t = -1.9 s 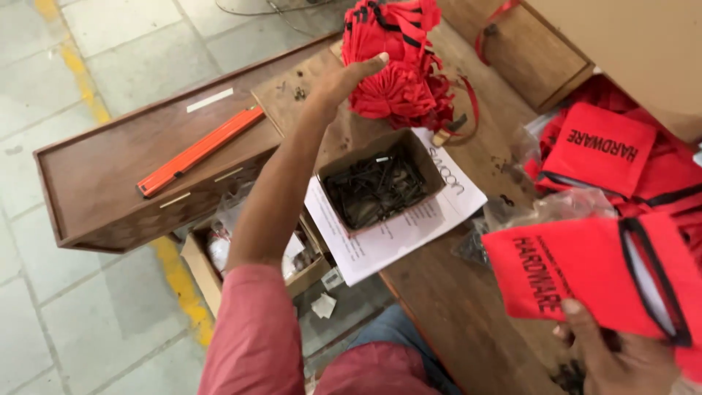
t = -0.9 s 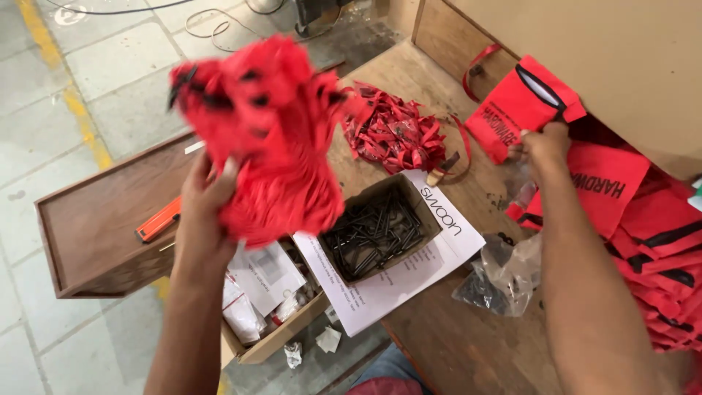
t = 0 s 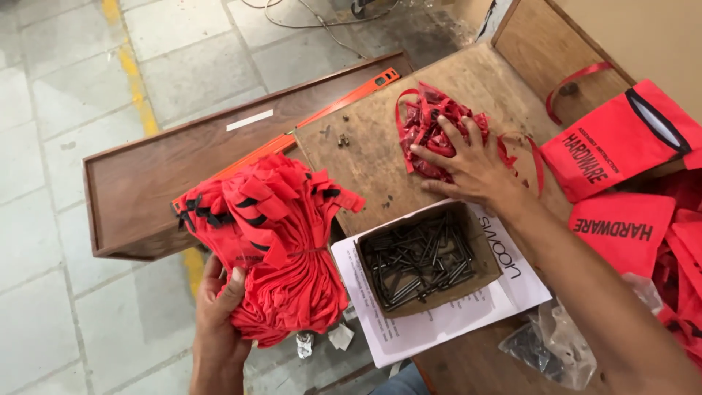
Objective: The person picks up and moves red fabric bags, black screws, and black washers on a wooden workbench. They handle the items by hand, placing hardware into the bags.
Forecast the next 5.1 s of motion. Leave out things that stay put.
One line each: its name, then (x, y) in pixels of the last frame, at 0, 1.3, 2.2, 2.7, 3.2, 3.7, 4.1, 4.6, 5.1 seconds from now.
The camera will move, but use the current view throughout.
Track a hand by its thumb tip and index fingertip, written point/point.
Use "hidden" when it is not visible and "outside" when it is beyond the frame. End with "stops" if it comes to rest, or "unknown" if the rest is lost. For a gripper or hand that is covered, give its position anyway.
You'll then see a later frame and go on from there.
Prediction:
tied bundle of red fabric bags: (274, 250) (298, 259) (360, 269) outside outside outside outside outside outside
tangled pile of red ribbons: (441, 132) (487, 95) (488, 113) stops
left hand: (235, 273)/(237, 236) (261, 277)/(255, 249) (320, 303)/(295, 237) outside/(511, 352) outside outside outside outside outside
right hand: (425, 187)/(416, 147) (388, 134)/(383, 101) (492, 184)/(486, 124) outside outside outside outside outside outside

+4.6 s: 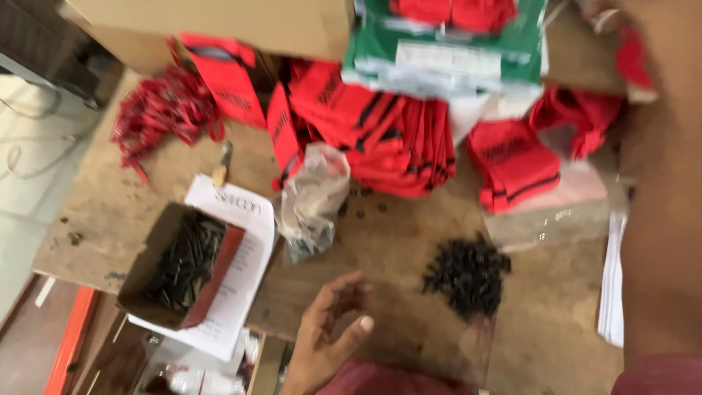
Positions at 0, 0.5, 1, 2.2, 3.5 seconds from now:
cardboard box of black hex keys: (183, 267) (183, 267) (175, 265) (200, 272) (386, 288)
stack of white Swoon instruction sheets: (225, 280) (225, 280) (225, 280) (230, 297) (401, 314)
left hand: (368, 322)/(357, 277) (402, 332)/(390, 291) (233, 290)/(207, 273) (199, 332)/(193, 325) (307, 314)/(314, 287)
right hand: (576, 50)/(587, 54) (471, 301)/(498, 265) (479, 285)/(492, 273) (233, 238)/(230, 208) (510, 333)/(522, 232)

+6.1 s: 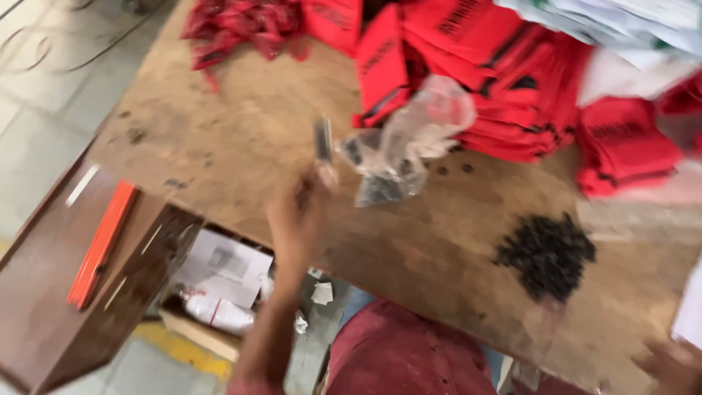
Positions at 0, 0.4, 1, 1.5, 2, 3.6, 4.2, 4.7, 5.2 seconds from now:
small wooden-handled knife: (325, 154) (566, 306) (621, 310) (627, 311) (631, 310) hidden hidden hidden hidden
clear plastic bag of washers: (406, 140) (406, 140) (401, 140) (362, 147) (699, 146) hidden hidden (640, 166) (640, 166)
loose black washers: (452, 168) (452, 168) (452, 168) (452, 168) (452, 168) (409, 177) (407, 165) stops
red HARDWARE zip pouch: (382, 66) (382, 66) (382, 66) (382, 66) (382, 66) (382, 66) (382, 66) (382, 66) (356, 109)
left hand: (326, 179)/(326, 167) (547, 322)/(554, 300) (412, 183)/(365, 124) (367, 157)/(369, 158) (673, 153)/(694, 134) (419, 198)/(389, 146) (333, 171)/(326, 148) (378, 159)/(344, 111) (346, 172)/(341, 123)

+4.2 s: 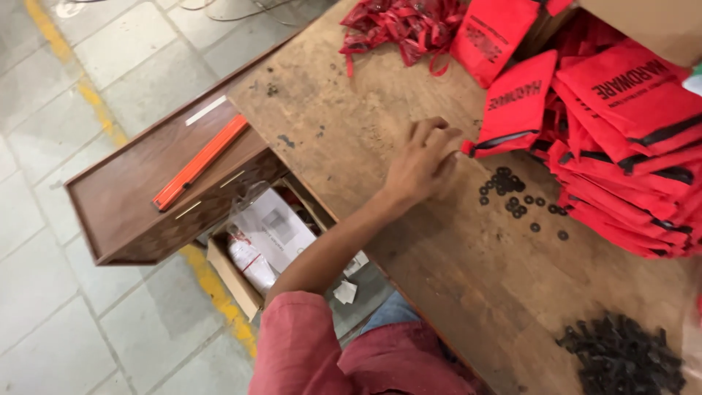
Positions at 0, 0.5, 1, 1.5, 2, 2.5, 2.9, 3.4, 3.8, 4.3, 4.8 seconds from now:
red HARDWARE zip pouch: (516, 104) (516, 104) (502, 116) (543, 270) (560, 279) stops
left hand: (455, 165)/(462, 140) (505, 170)/(499, 111) (464, 171)/(486, 122) (495, 300)/(532, 273) (563, 357)/(601, 342) (581, 380)/(611, 378) (568, 390)/(603, 378) (580, 391)/(614, 390) (601, 392)/(614, 386) (593, 394)/(603, 384) (587, 387)/(597, 378)

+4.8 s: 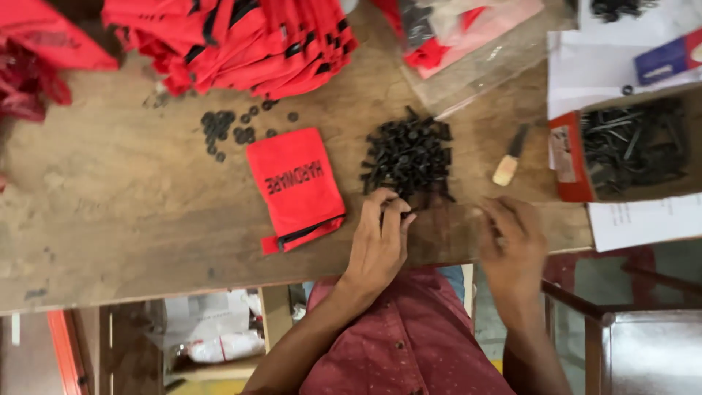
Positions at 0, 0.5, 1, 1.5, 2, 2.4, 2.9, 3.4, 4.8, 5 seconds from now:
left hand: (411, 215)/(404, 205) (365, 221)/(381, 223) (356, 212)/(393, 206) (347, 211)/(391, 203) (339, 216)/(384, 204) (335, 215)/(382, 203) (334, 216)/(377, 201) (357, 225)/(377, 201) (315, 231)/(303, 208) (312, 231)/(310, 215)
right hand: (483, 215)/(489, 197) (433, 222)/(438, 212) (439, 198)/(450, 188) (425, 213)/(426, 198) (426, 210)/(432, 199) (416, 217)/(416, 202) (420, 210)/(423, 199) (418, 217)/(417, 203) (403, 199)/(367, 196) (414, 194)/(363, 193)

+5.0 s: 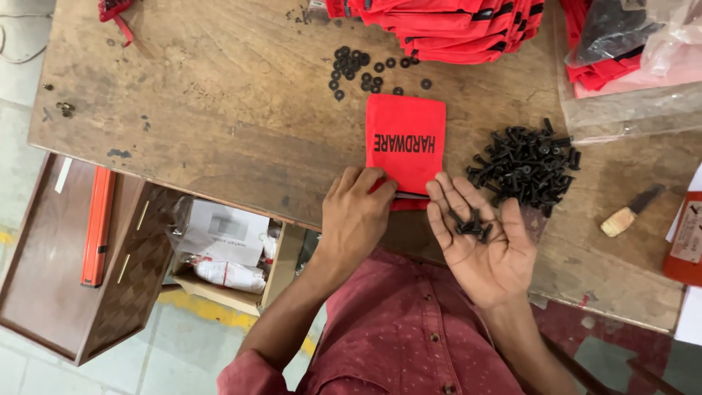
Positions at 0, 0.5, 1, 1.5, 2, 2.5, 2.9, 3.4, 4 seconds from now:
red HARDWARE zip pouch: (405, 149) (400, 148) (401, 142) (392, 149) (394, 157) (387, 167) (391, 167) (398, 189) (405, 189)
handful of black screws: (472, 225) (470, 228) (456, 226) (456, 226) (451, 219) (430, 203) hidden hidden hidden
left hand: (390, 199)/(395, 182) (391, 193)/(392, 185) (403, 190)/(403, 181) (410, 198)/(412, 185) (422, 209)/(423, 197) (416, 199)/(414, 186) (407, 196)/(405, 184) (406, 203)/(403, 190) (436, 211)/(434, 196)
right hand: (514, 198)/(458, 179) (530, 200)/(453, 184) (505, 194)/(437, 186) (502, 194)/(436, 187) (487, 198)/(459, 196) (479, 164)/(436, 164) (495, 145)/(410, 150) (593, 274)/(576, 247) outside

